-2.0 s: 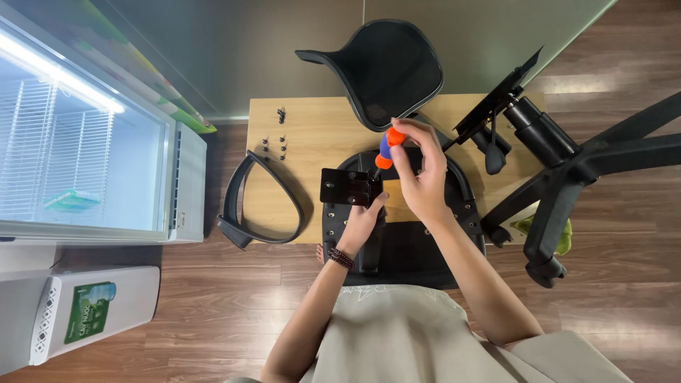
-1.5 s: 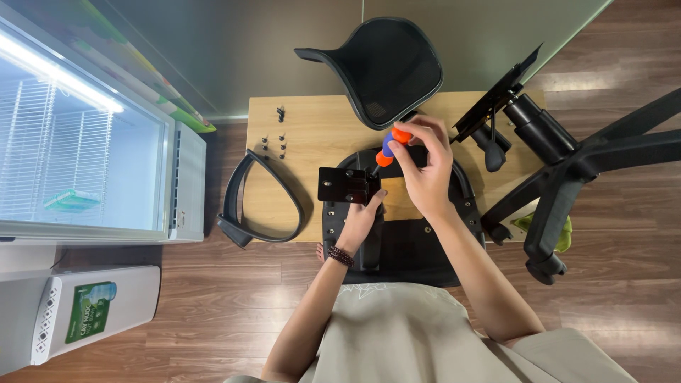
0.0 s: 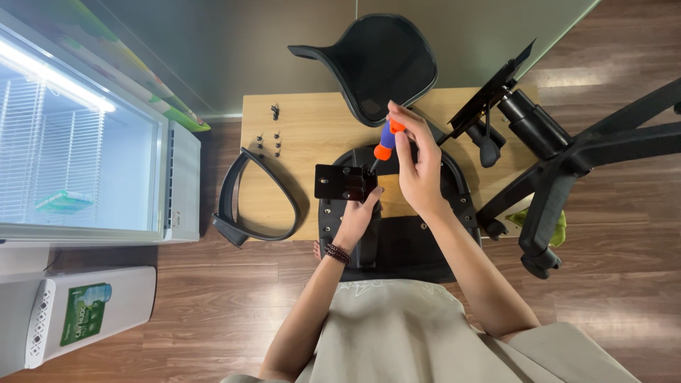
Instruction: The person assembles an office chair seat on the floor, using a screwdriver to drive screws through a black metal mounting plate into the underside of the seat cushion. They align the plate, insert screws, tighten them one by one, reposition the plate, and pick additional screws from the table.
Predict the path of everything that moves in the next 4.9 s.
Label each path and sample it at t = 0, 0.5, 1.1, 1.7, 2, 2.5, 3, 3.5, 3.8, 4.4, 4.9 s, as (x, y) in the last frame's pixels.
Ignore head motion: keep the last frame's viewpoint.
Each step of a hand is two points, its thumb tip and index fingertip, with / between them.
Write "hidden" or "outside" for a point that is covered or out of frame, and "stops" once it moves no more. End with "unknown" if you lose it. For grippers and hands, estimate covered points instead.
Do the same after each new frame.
orange and blue screwdriver: (386, 140) (385, 140) (384, 139) (398, 142) (385, 162) (373, 163) (344, 135) (288, 120) (281, 121) (281, 119) (280, 102)
black armrest with metal mounting plate: (356, 185) (355, 184) (355, 184) (355, 183) (355, 183) (352, 181) (344, 183) (338, 189) stops
small black screw: hidden hidden hidden hidden hidden hidden (335, 140) (286, 129) (284, 128) (281, 126) (290, 123)
left hand: (380, 190)/(382, 190) (379, 189)/(380, 188) (379, 189)/(379, 190) (379, 189)/(378, 194) (378, 189)/(379, 192) (377, 187)/(377, 186) (368, 189)/(371, 184) (357, 188)/(362, 196) (349, 186)/(354, 188) (347, 182)/(342, 173) (353, 184)/(357, 192)
right hand: (395, 135)/(392, 114) (385, 136)/(393, 115) (382, 141)/(399, 104) (394, 134)/(392, 102) (361, 166)/(379, 167) (366, 174)/(372, 162) (332, 145)/(336, 138) (286, 127)/(286, 125) (267, 126)/(266, 122) (280, 124)/(278, 118) (272, 106)/(273, 91)

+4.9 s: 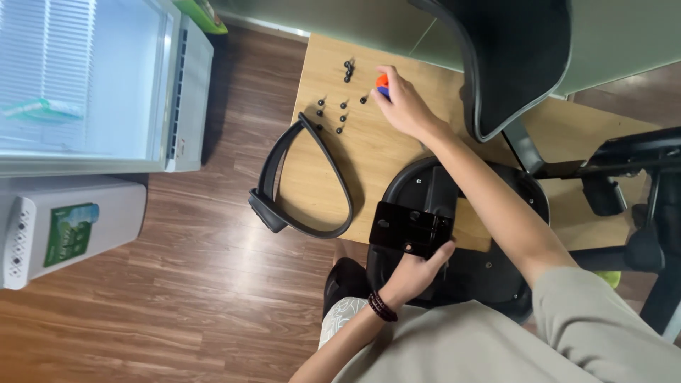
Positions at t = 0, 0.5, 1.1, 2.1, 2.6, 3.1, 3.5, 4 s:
orange and blue screwdriver: (384, 89) (563, 230) (567, 339) (586, 343) (573, 341) (575, 340) (576, 344) (574, 355)
black armrest with metal mounting plate: (424, 233) (428, 234) (453, 243) (451, 236) (445, 230) (446, 236) stops
left hand: (452, 246)/(448, 249) (445, 241)/(441, 225) (448, 246)/(472, 249) (450, 237)/(440, 265) (447, 234)/(440, 259) (450, 242)/(449, 266) (451, 242)/(437, 271) (454, 245)/(454, 261)
right hand: (373, 92)/(380, 71) (547, 228)/(588, 201) (559, 333)/(611, 320) (579, 336)/(639, 321) (571, 335)/(627, 322) (575, 335)/(635, 322) (576, 337)/(636, 324) (573, 345)/(629, 334)

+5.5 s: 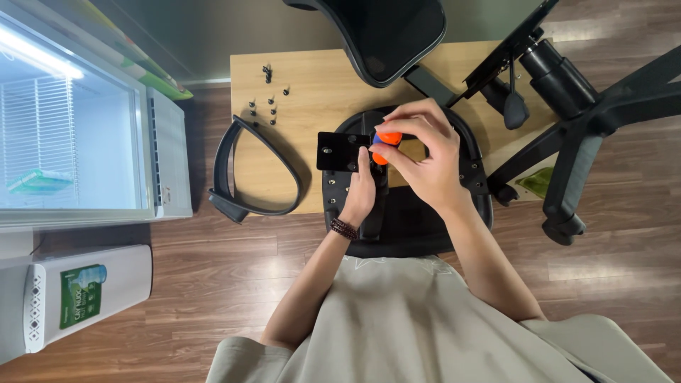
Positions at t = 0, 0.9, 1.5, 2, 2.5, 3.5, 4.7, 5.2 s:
orange and blue screwdriver: (383, 146) (381, 146) (394, 141) (393, 141) (399, 139) (398, 140) (401, 140) (408, 143)
left hand: (363, 151)/(380, 173) (362, 155)/(366, 151) (368, 152)/(385, 172) (373, 151)/(382, 153) (376, 152)/(371, 141) (374, 154)/(354, 135) (377, 153)/(359, 136) (378, 154)/(353, 134)
right hand: (374, 146)/(384, 128) (384, 149)/(380, 120) (385, 143)/(400, 118) (384, 145)/(393, 118) (397, 136)/(408, 115) (398, 138)/(415, 109) (400, 139)/(416, 122) (399, 140)/(432, 113)

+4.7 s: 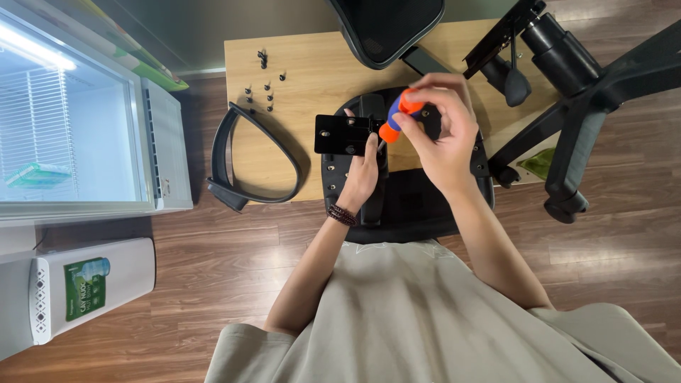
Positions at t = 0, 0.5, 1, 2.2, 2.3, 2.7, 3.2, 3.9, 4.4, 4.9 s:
left hand: (374, 137)/(356, 121) (375, 137)/(350, 118) (375, 138)/(370, 128) (371, 136)/(363, 125) (371, 136)/(365, 127) (372, 136)/(359, 124) (370, 137)/(359, 127) (370, 140)/(360, 129) (371, 140)/(367, 134) (372, 141)/(368, 135)
right hand: (396, 117)/(412, 98) (395, 118)/(428, 89) (393, 121)/(401, 94) (395, 129)/(409, 110) (392, 121)/(401, 95) (404, 117)/(416, 94) (408, 111)/(404, 82) (419, 109)/(414, 90) (399, 119)/(414, 96) (396, 124)/(423, 102)

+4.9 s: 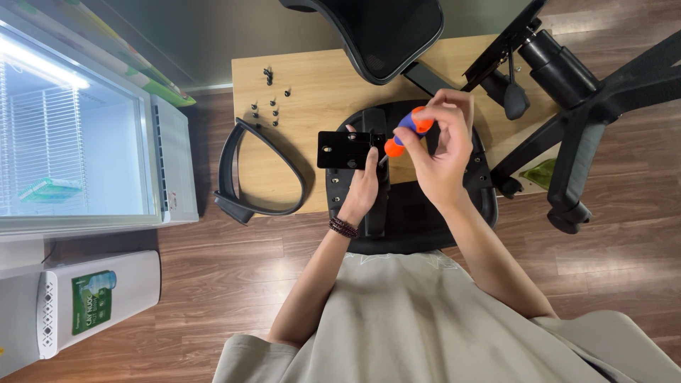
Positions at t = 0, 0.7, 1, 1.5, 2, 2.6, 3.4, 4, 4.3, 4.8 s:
orange and blue screwdriver: (405, 131) (397, 124) (397, 122) (398, 122) (394, 132) (403, 128) (405, 127) (401, 123) (414, 133) (404, 158)
left hand: (373, 150)/(370, 144) (376, 150)/(359, 137) (374, 149)/(365, 141) (376, 150)/(364, 138) (377, 151)/(350, 130) (376, 149)/(380, 147) (377, 151)/(350, 131) (377, 149)/(350, 131) (376, 150)/(350, 130) (375, 150)/(371, 139)
right hand: (395, 133)/(420, 113) (408, 122)/(408, 95) (398, 124)/(410, 94) (402, 125)/(409, 96) (391, 137)/(392, 105) (394, 130)/(410, 102) (396, 134)/(408, 104) (409, 124)/(421, 80) (405, 124)/(415, 79) (383, 176)/(390, 155)

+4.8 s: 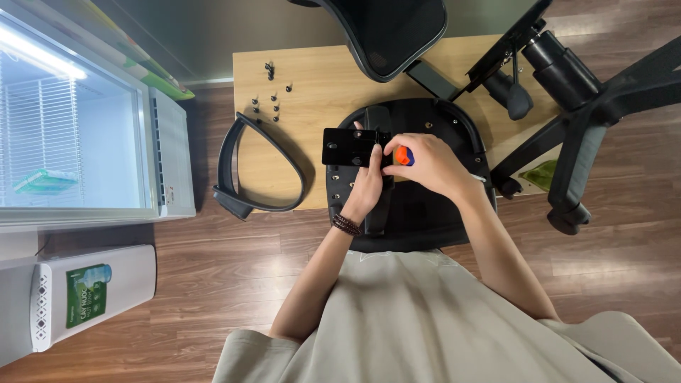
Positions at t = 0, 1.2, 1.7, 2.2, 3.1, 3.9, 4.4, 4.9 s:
orange and blue screwdriver: (405, 156) (336, 71) (305, 85) (325, 81) (418, 191) (380, 157) (423, 113) (429, 115)
black armrest with metal mounting plate: (366, 149) (364, 151) (349, 148) (346, 143) (329, 158) (334, 176) (362, 175) (366, 170)
small black screw: hidden (321, 81) (303, 92) (301, 91) (309, 88) stops
left hand: (376, 147)/(372, 137) (374, 147)/(353, 129) (359, 143)/(340, 130) (357, 138)/(337, 124) (318, 151)/(303, 134) (322, 175)/(317, 151) (336, 168)/(339, 147) (353, 167)/(344, 148)
right hand: (384, 174)/(391, 153) (318, 89)/(325, 77) (307, 90)/(306, 86) (305, 82)/(302, 84) (383, 171)/(387, 162) (344, 147)/(345, 134) (406, 120)/(416, 110) (415, 126)/(426, 119)

